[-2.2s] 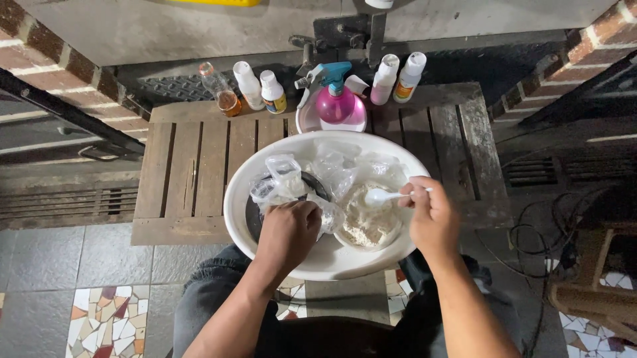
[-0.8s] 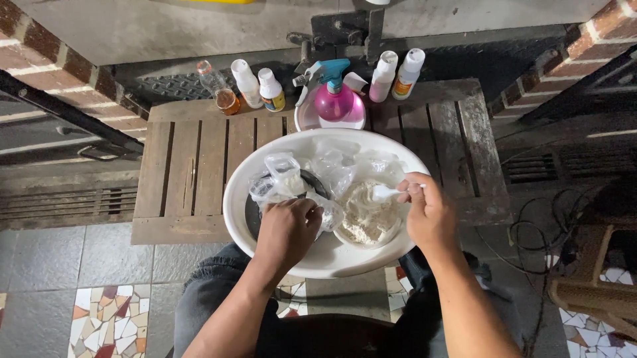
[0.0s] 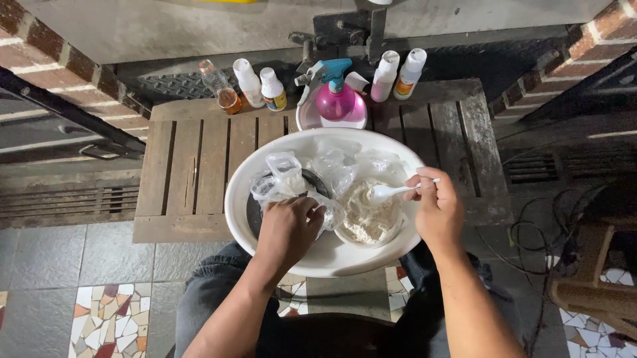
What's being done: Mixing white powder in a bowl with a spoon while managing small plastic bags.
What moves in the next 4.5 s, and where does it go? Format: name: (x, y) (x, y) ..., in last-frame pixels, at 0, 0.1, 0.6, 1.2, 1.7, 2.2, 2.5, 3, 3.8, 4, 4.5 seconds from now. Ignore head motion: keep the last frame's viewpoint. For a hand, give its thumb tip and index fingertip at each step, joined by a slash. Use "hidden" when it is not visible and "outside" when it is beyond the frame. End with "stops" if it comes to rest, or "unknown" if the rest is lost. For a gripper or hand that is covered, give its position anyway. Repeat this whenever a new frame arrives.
white plastic spoon: (398, 190) (399, 191) (356, 222) (390, 190) (396, 191) (395, 190) (397, 189) (385, 200) (398, 192) (397, 192) (390, 194)
left hand: (317, 211)/(316, 208) (318, 211)/(316, 209) (316, 212)/(315, 212) (320, 200)/(318, 204) (316, 210)/(317, 210) (318, 210)/(318, 208) (321, 208)/(319, 204) (327, 204)/(302, 168) (329, 210)/(312, 225) (327, 207)/(320, 195) (322, 208)/(319, 206)
right hand: (429, 178)/(417, 174) (432, 179)/(421, 174) (365, 219)/(353, 214) (409, 179)/(399, 178) (419, 184)/(409, 178) (421, 180)/(409, 176) (425, 180)/(413, 175) (413, 192)/(399, 185) (422, 183)/(410, 179) (421, 182)/(411, 178) (411, 184)/(402, 181)

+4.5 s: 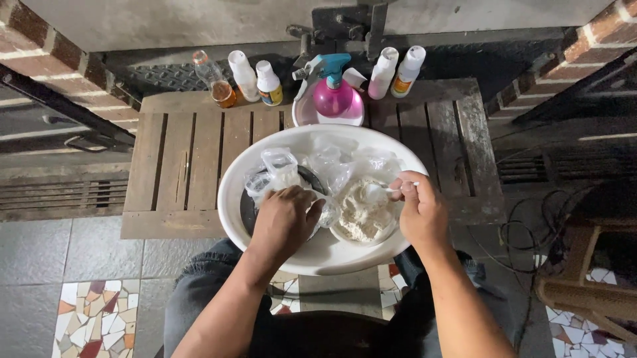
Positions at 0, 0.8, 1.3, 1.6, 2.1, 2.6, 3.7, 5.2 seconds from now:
white plastic spoon: (386, 191) (344, 220) (399, 188) (382, 192) (377, 192) (376, 188) (360, 201) (385, 192)
small clear plastic bag of powder: (322, 209) (322, 208) (320, 206) (313, 204) (303, 201) (306, 204) (309, 211) (309, 211)
left hand: (318, 205)/(314, 203) (311, 211)/(307, 217) (306, 206)/(303, 210) (295, 200)/(291, 206) (283, 199)/(279, 207) (298, 190)/(283, 195) (358, 305)/(343, 296) (365, 300)/(360, 295)
right hand: (408, 182)/(399, 179) (361, 218)/(347, 209) (432, 181)/(417, 179) (393, 187)/(385, 183) (388, 194)/(376, 189) (387, 188)/(374, 187) (371, 200)/(365, 200) (406, 184)/(398, 181)

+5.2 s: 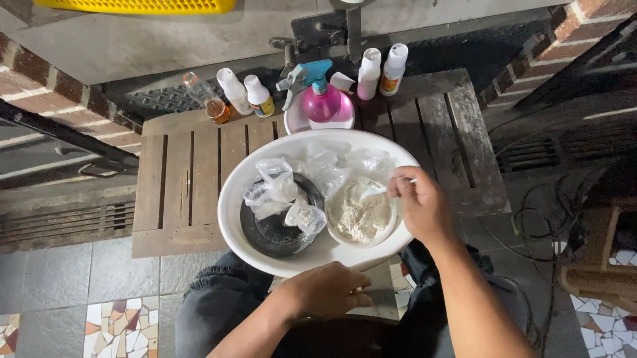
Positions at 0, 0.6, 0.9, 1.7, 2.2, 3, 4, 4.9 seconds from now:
left hand: (368, 300)/(364, 296) (381, 316)/(373, 294) (397, 313)/(390, 262) (335, 245)/(341, 264) (341, 241)/(342, 254) (299, 216)/(298, 211) (297, 209)/(298, 207) (306, 213)/(304, 211)
right hand: (400, 181)/(392, 179) (408, 185)/(400, 177) (406, 195)/(399, 184) (390, 206)/(385, 192) (395, 202)/(386, 196) (391, 192)/(384, 188) (393, 188)/(387, 183) (397, 185)/(390, 180)

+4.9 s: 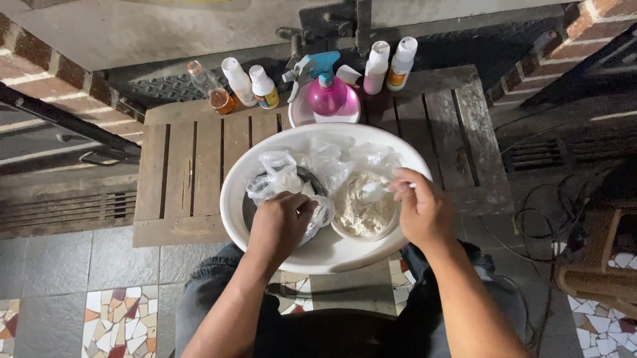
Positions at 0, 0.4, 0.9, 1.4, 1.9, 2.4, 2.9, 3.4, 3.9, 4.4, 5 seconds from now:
white plastic spoon: (384, 187) (381, 188) (382, 189) (394, 188) (339, 212) (392, 189) stops
small clear plastic bag of powder: (320, 209) (319, 209) (320, 210) (320, 209) (319, 206) (312, 202) (307, 207) (305, 200) (333, 210) (327, 207) (311, 214)
left hand: (310, 208)/(308, 205) (309, 207)/(308, 204) (313, 207)/(307, 202) (311, 206)/(307, 204) (306, 206)/(308, 207) (307, 209)/(304, 198) (292, 211)/(299, 205) (288, 217)/(296, 212) (310, 214)/(321, 214) (314, 219)/(314, 222) (306, 211)/(301, 200)
right hand: (403, 182)/(395, 177) (400, 185)/(391, 178) (394, 183)/(386, 178) (422, 175)/(412, 169) (349, 217)/(337, 210) (417, 181)/(406, 175) (411, 182)/(400, 177) (395, 190)/(396, 175) (351, 223)/(348, 221) (354, 213)/(340, 200) (349, 216)/(335, 203)

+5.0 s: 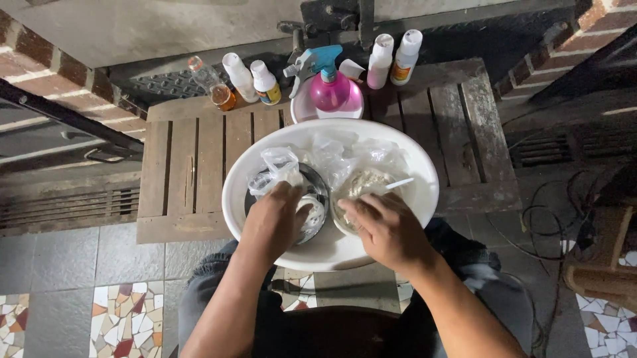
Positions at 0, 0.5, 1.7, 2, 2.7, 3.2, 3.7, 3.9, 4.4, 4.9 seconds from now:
left hand: (308, 208)/(303, 197) (300, 205)/(301, 206) (320, 216)/(306, 193) (307, 210)/(304, 195) stops
right hand: (351, 213)/(337, 200) (329, 226)/(316, 214) (392, 176)/(386, 177) (392, 178)/(385, 179) (399, 176)/(393, 178) (407, 174)/(403, 175) (408, 175)/(402, 175) (407, 173)/(401, 176) (413, 166)/(406, 168) (422, 175)/(411, 168)

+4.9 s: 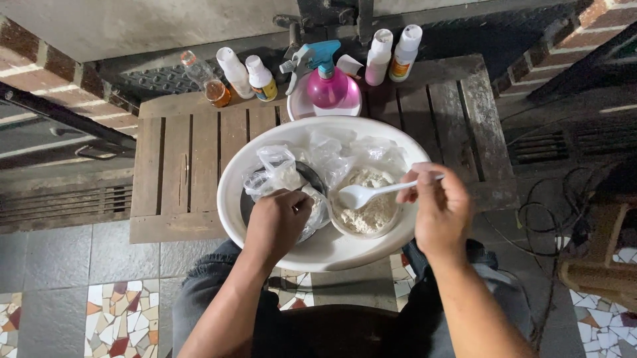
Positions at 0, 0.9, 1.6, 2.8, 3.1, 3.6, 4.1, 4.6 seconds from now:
white plastic spoon: (384, 189) (389, 185) (391, 183) (395, 181) (395, 181) (405, 181) (333, 216) (333, 217)
right hand: (423, 175)/(411, 167) (408, 171)/(399, 173) (405, 171)/(398, 172) (409, 169)/(403, 169) (410, 168)/(404, 167) (445, 164)/(431, 157) (343, 223)/(330, 216) (343, 223)/(332, 219)

